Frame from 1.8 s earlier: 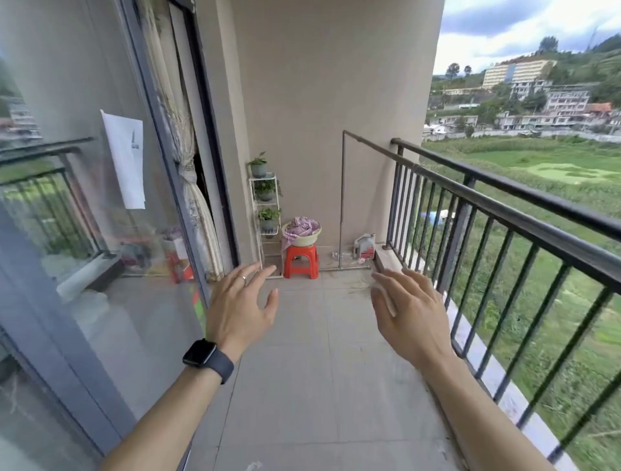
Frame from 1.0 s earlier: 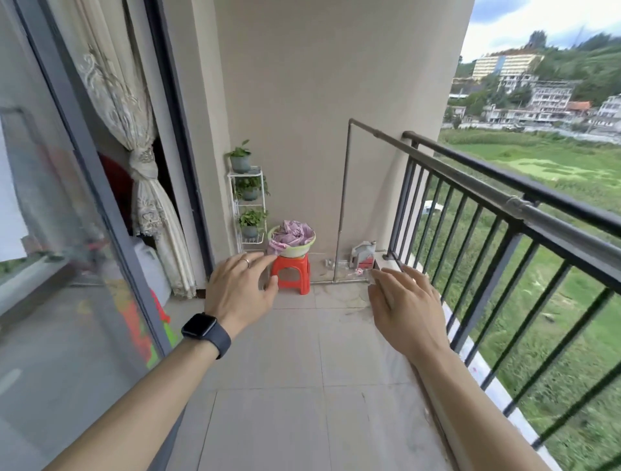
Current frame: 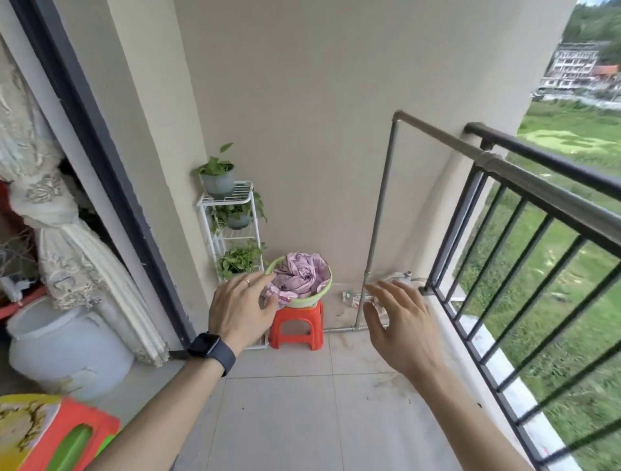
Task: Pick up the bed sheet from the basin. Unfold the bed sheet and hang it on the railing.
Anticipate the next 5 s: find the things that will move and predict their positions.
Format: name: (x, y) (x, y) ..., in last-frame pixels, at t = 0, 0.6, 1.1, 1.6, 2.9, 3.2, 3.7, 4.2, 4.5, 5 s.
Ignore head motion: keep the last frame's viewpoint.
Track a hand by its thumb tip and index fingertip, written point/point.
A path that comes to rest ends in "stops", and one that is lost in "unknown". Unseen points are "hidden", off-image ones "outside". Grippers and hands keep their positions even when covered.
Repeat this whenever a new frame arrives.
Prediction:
pink patterned bed sheet: (300, 275) (300, 275) (300, 275) (301, 271) (312, 139) (323, 105) (337, 74) (360, 120) (394, 120) (404, 166)
left hand: (273, 295)/(272, 275) (283, 236)/(282, 229) (282, 236)/(283, 234) (288, 254)/(287, 256) (308, 87)/(308, 78) (320, 42)/(324, 32) (313, 74)/(311, 78) (367, 69)/(362, 62) (403, 59)/(412, 58) (401, 107)/(397, 90)
right hand: (368, 307)/(370, 289) (333, 231)/(334, 227) (311, 233)/(312, 231) (307, 247)/(307, 247) (314, 100)/(317, 99) (330, 71)/(329, 70) (367, 63)/(368, 61) (409, 65)/(415, 62) (453, 56)/(462, 53) (471, 102)/(472, 108)

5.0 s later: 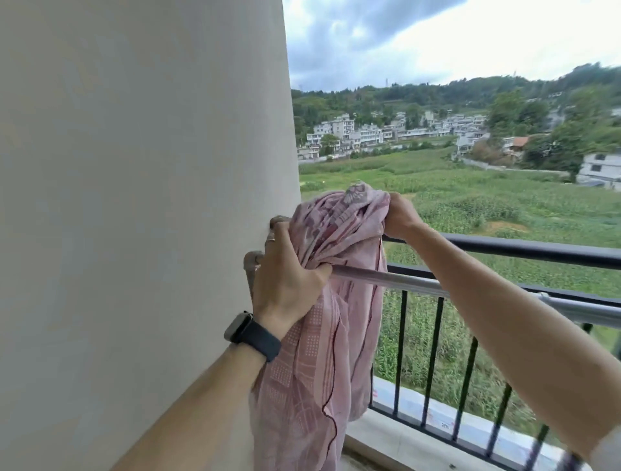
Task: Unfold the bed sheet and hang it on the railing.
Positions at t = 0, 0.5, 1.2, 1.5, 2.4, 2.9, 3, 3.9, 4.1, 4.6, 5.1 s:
pink patterned bed sheet: (325, 325) (373, 396) (338, 360) (339, 380) (395, 406) (420, 415) (408, 402) (352, 385) (373, 383) (360, 369) (396, 383)
left hand: (329, 261)/(300, 235) (325, 290)/(298, 286) (257, 241)/(257, 250) (265, 262)/(265, 269) (274, 261)/(274, 261) (276, 262)/(277, 269) (271, 257)/(275, 268) (250, 250)/(244, 256) (271, 261)/(262, 264) (291, 256)/(277, 256) (258, 231)/(266, 236)
right hand: (370, 213)/(369, 218) (410, 297)/(405, 274) (470, 277)/(472, 256) (483, 306)/(487, 282) outside (416, 322)/(430, 290) (368, 291)/(383, 263) (335, 273)/(343, 266) (417, 287)/(422, 277) (353, 285)/(364, 267) (432, 277)/(437, 279)

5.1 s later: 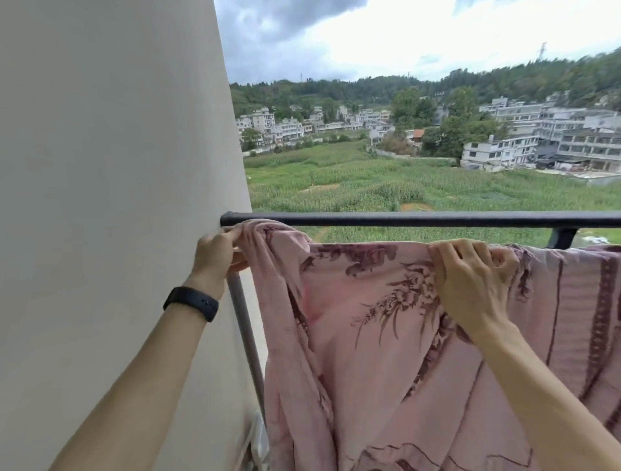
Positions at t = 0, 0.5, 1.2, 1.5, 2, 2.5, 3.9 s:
pink patterned bed sheet: (427, 359) (386, 376) (369, 373) (375, 345) (381, 380) (403, 381) (332, 358)
left hand: (242, 225)/(251, 230) (230, 251)/(243, 257) (245, 251)/(218, 250) (186, 216)/(180, 221) (222, 247)/(217, 240) (245, 250)/(242, 243) (215, 241)/(217, 246)
right hand: (440, 249)/(439, 251) (306, 263)/(322, 249) (301, 265)/(313, 244) (382, 243)/(397, 258) (312, 262)/(326, 251) (352, 267)/(353, 248) (260, 259)/(269, 246)

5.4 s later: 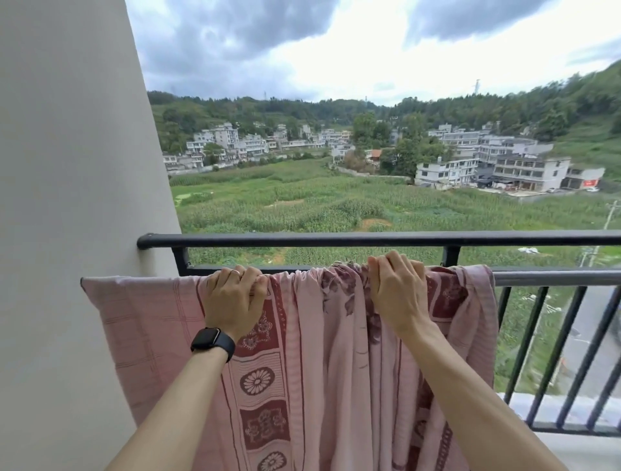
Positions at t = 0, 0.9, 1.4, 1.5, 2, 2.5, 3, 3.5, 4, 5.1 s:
pink patterned bed sheet: (315, 369) (342, 374) (347, 382) (348, 374) (346, 374) (406, 386) (474, 387) (501, 389) (514, 357) outside
left hand: (258, 277)/(254, 283) (253, 275)/(251, 283) (251, 275)/(249, 283) (252, 274)/(249, 282) (244, 275)/(247, 278) (433, 275)/(416, 280) (421, 273)/(409, 279) (423, 275)/(408, 277) outside/(595, 268) (608, 263)/(587, 285)
right hand: (371, 259)/(375, 274) (440, 270)/(440, 281) (363, 278)/(369, 280) (409, 273)/(416, 281) (370, 276)/(376, 273) (495, 271)/(483, 265) (593, 269)/(586, 274) (612, 292)/(616, 271) outside outside

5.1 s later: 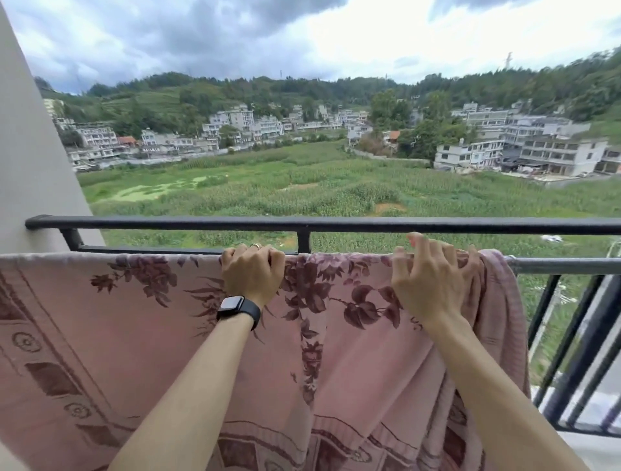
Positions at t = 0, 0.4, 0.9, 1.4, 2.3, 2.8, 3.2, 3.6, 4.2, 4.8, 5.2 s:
pink patterned bed sheet: (277, 359) (275, 369) (285, 373) (347, 365) (411, 378) (508, 387) (516, 371) (616, 383) outside (616, 346) outside
left hand: (271, 251)/(266, 272) (275, 250)/(270, 272) (319, 243)/(313, 239) (406, 260)/(382, 263) (394, 262)/(370, 263) (503, 241)/(483, 237) (593, 263)/(567, 262) outside/(604, 266) outside/(611, 258) outside outside
right hand: (400, 249)/(405, 247) (421, 253)/(421, 269) (485, 282)/(522, 277) outside (554, 259)/(546, 261) (603, 273)/(602, 256) outside outside outside outside outside

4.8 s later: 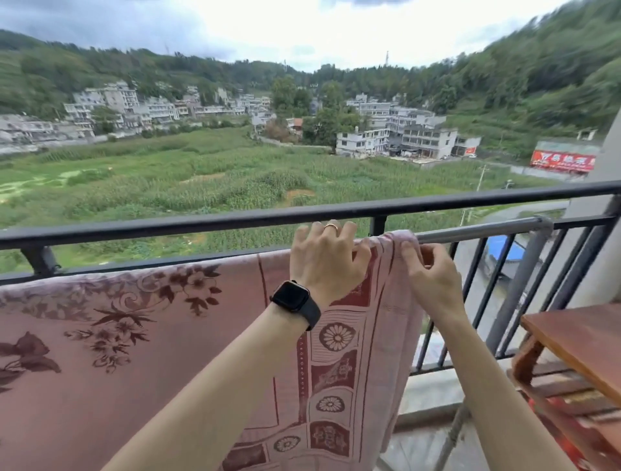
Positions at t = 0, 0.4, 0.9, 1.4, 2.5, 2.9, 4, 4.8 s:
pink patterned bed sheet: (184, 359) (335, 363) (351, 336) (360, 328) (464, 336) (472, 333) (445, 310) (463, 306)
left hand: (361, 240)/(346, 236) (367, 239)/(343, 248) (447, 235)/(422, 233) (441, 236)/(421, 233) (493, 216)/(467, 234) (522, 223)/(499, 224) (520, 379)/(513, 379) (517, 354)/(519, 368)
right hand: (403, 241)/(407, 255) (476, 242)/(487, 253) (496, 241)/(510, 247) (536, 234)/(547, 238) (556, 223)/(556, 217) (564, 240)/(567, 237) (495, 317)/(508, 317) (503, 303)/(507, 310)

